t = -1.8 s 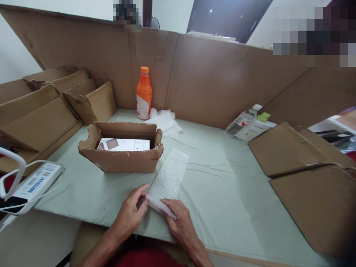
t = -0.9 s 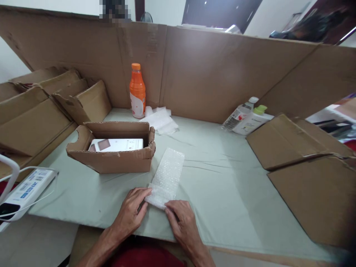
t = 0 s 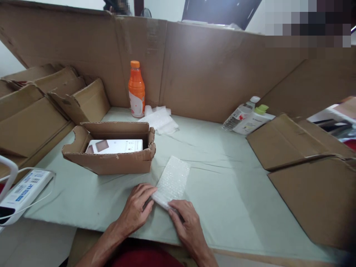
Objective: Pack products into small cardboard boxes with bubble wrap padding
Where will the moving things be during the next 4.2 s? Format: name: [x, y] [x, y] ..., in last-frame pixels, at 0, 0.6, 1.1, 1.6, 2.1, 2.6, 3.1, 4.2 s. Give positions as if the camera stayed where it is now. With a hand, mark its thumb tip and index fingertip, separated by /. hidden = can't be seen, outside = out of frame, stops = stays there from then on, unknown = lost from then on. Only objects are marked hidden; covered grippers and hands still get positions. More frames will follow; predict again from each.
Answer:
bubble wrap strip: [170, 184] [166, 185] [167, 186] [167, 186] [166, 186] [163, 192] [161, 194] [159, 190]
left hand: [151, 199]/[158, 191] [152, 199]/[157, 190] [151, 201]/[158, 193] [156, 200]/[159, 183] [157, 194]/[160, 183] [153, 197]/[156, 185] [154, 196]/[157, 184] [155, 192]/[156, 183]
right hand: [172, 209]/[168, 206] [175, 207]/[171, 199] [171, 203]/[168, 197] [173, 201]/[170, 193] [174, 200]/[170, 190] [170, 203]/[169, 193] [168, 204]/[164, 193] [178, 201]/[178, 190]

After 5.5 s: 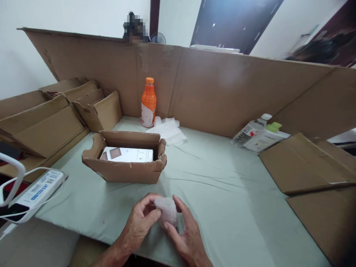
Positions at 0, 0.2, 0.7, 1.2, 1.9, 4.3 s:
cardboard box holding a white carton: [126, 159] [126, 159] [126, 159] [126, 159] [126, 159] [195, 172]
bubble wrap strip: [166, 211] [166, 209] [184, 172] [170, 142] [162, 148] [221, 184]
left hand: [162, 210]/[164, 201] [157, 207]/[158, 200] [138, 190]/[140, 172] [151, 148]/[156, 155] [134, 153]/[134, 160] [170, 175]/[164, 167]
right hand: [168, 221]/[173, 198] [170, 221]/[170, 204] [185, 180]/[187, 171] [173, 146]/[176, 136] [170, 145]/[168, 144] [215, 205]/[219, 197]

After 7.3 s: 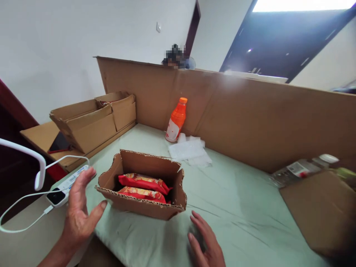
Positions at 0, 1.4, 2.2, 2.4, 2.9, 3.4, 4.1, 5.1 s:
cardboard box holding two red snack packs: [144, 187] hidden [165, 169] [176, 162] [182, 159] stops
bubble wrap strip: hidden [189, 147] [223, 197] [223, 197] [217, 197] [214, 245] [213, 235] [213, 248]
right hand: [190, 234]/[188, 216] [201, 145]/[200, 145] [188, 213]/[190, 189] [190, 199]/[193, 180] [231, 212]/[231, 203] [226, 262]/[220, 240] outside/[208, 251] outside/[212, 250]

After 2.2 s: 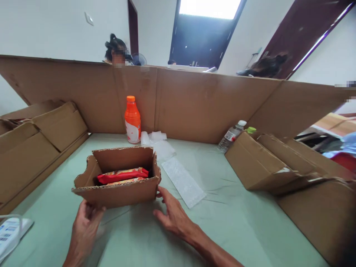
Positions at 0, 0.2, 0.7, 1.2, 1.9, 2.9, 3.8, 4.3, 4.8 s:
cardboard box holding two red snack packs: [120, 179] [132, 166] [138, 161] stops
bubble wrap strip: [183, 181] [183, 181] [182, 182] [181, 233] [180, 222] [181, 236] [171, 247] [163, 241] [188, 184]
left hand: [107, 204]/[97, 194] [118, 185]/[110, 176] [121, 214]/[113, 199] outside/[176, 243] [171, 236]/[175, 210] [171, 234]/[170, 215] [167, 250]/[161, 216] [129, 176]/[126, 156] [118, 179]/[124, 172]
right hand: [158, 211]/[156, 187] [158, 196]/[158, 175] [195, 190]/[195, 180] [194, 242]/[191, 220] [192, 257]/[181, 238] [190, 250]/[184, 235] [182, 247]/[179, 217] [173, 247]/[170, 243] [194, 191]/[191, 182]

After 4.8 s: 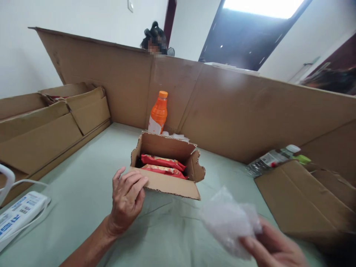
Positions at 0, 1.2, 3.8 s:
cardboard box holding two red snack packs: [166, 168] [163, 164] outside
bubble wrap strip: [231, 221] [152, 150] outside
left hand: [139, 185]/[149, 181] [140, 184]/[149, 179] outside
right hand: [235, 232]/[228, 215] [154, 154]/[153, 150] outside

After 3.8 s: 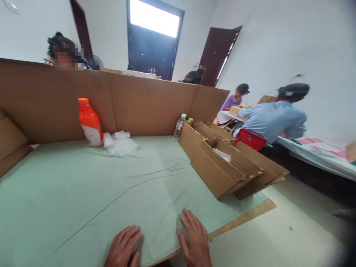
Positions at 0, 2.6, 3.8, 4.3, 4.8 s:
left hand: [133, 246]/[142, 234] outside [46, 222]/[44, 211] unknown
right hand: [181, 230]/[178, 217] [166, 224]/[165, 210] [164, 229]/[164, 214] stops

